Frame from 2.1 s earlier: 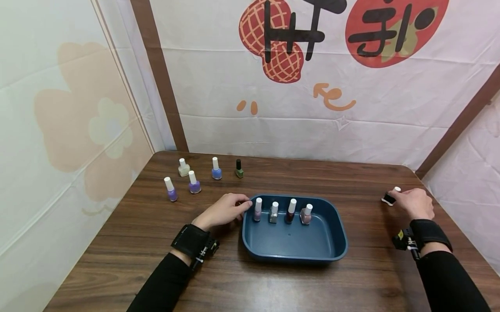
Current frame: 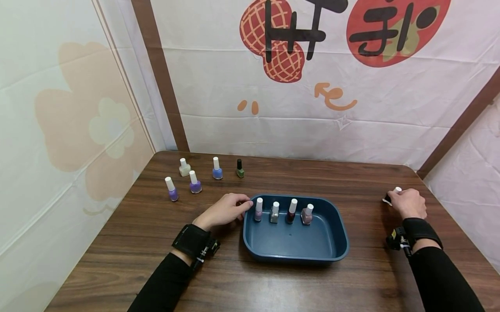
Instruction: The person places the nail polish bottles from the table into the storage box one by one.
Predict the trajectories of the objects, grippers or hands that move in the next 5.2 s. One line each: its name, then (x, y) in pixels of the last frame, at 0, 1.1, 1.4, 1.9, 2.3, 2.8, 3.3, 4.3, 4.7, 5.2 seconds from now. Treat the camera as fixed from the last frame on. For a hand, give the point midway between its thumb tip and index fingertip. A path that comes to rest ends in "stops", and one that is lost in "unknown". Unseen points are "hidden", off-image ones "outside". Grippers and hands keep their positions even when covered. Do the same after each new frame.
black nail polish bottle with white cap: (391, 197) (383, 191) (376, 186) (365, 181) (356, 181) (346, 182) (339, 184) (329, 196) (327, 203) (326, 210)
right hand: (384, 195) (374, 189) (368, 184) (357, 179) (348, 179) (338, 180) (331, 182) (321, 193) (319, 200) (317, 206)

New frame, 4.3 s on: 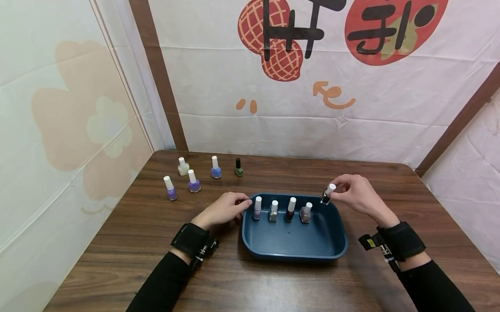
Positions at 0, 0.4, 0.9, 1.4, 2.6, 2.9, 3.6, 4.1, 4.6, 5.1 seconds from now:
black nail polish bottle with white cap: (327, 194) (326, 202) (325, 208) (323, 213) (321, 216) stops
right hand: (319, 192) (318, 199) (316, 205) (313, 209) (312, 212) (311, 212) (316, 201) (326, 196) (317, 202) (318, 202)

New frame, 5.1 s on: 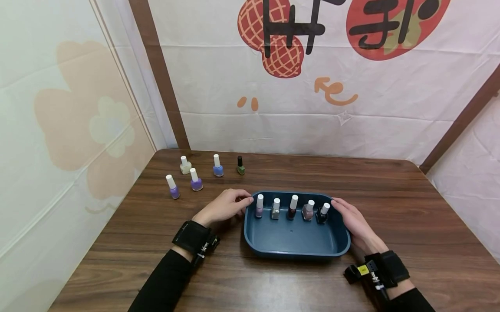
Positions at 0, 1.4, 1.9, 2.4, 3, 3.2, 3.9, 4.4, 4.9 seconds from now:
slim purple nail polish bottle: (173, 187) (173, 187) (173, 186) (172, 186) (172, 186) (172, 186) (176, 182) (176, 175) (183, 171)
left hand: (242, 199) (158, 173) (164, 183) (164, 185) (164, 186) (165, 185) (168, 180) (169, 174) (175, 170)

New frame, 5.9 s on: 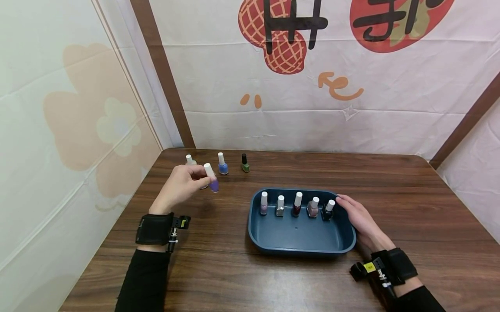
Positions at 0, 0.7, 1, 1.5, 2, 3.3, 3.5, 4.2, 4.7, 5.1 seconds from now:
slim purple nail polish bottle: (212, 178) (233, 187) (241, 192) (252, 201) (260, 211) (261, 225) stops
left hand: (204, 180) (224, 189) (231, 194) (241, 203) (251, 214) (253, 224) (253, 224) (254, 225) (254, 222) (250, 208)

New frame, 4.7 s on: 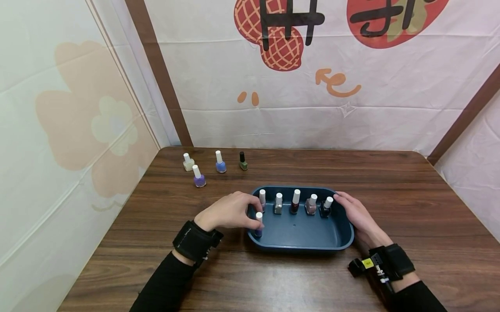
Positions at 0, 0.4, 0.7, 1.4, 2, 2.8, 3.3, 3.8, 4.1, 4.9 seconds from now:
left hand: (252, 220) (248, 206) (237, 187) (192, 161) (180, 165) (188, 175) (190, 176) (190, 176) (190, 177) (196, 176)

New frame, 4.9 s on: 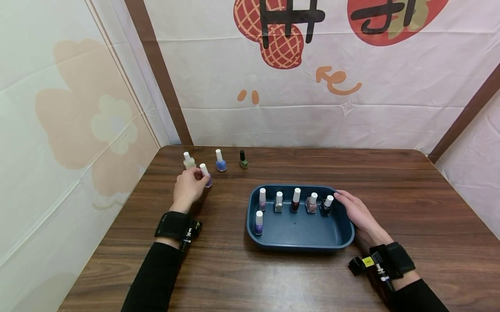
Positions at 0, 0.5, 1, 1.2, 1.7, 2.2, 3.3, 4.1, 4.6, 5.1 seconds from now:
wide purple nail polish bottle: (206, 175) (213, 174) (219, 172) (222, 173) (227, 175) (237, 179) (257, 192) (269, 202) (275, 208) (279, 214)
left hand: (196, 175) (203, 174) (210, 173) (212, 174) (219, 175) (228, 178) (246, 192) (259, 203) (265, 209) (269, 215)

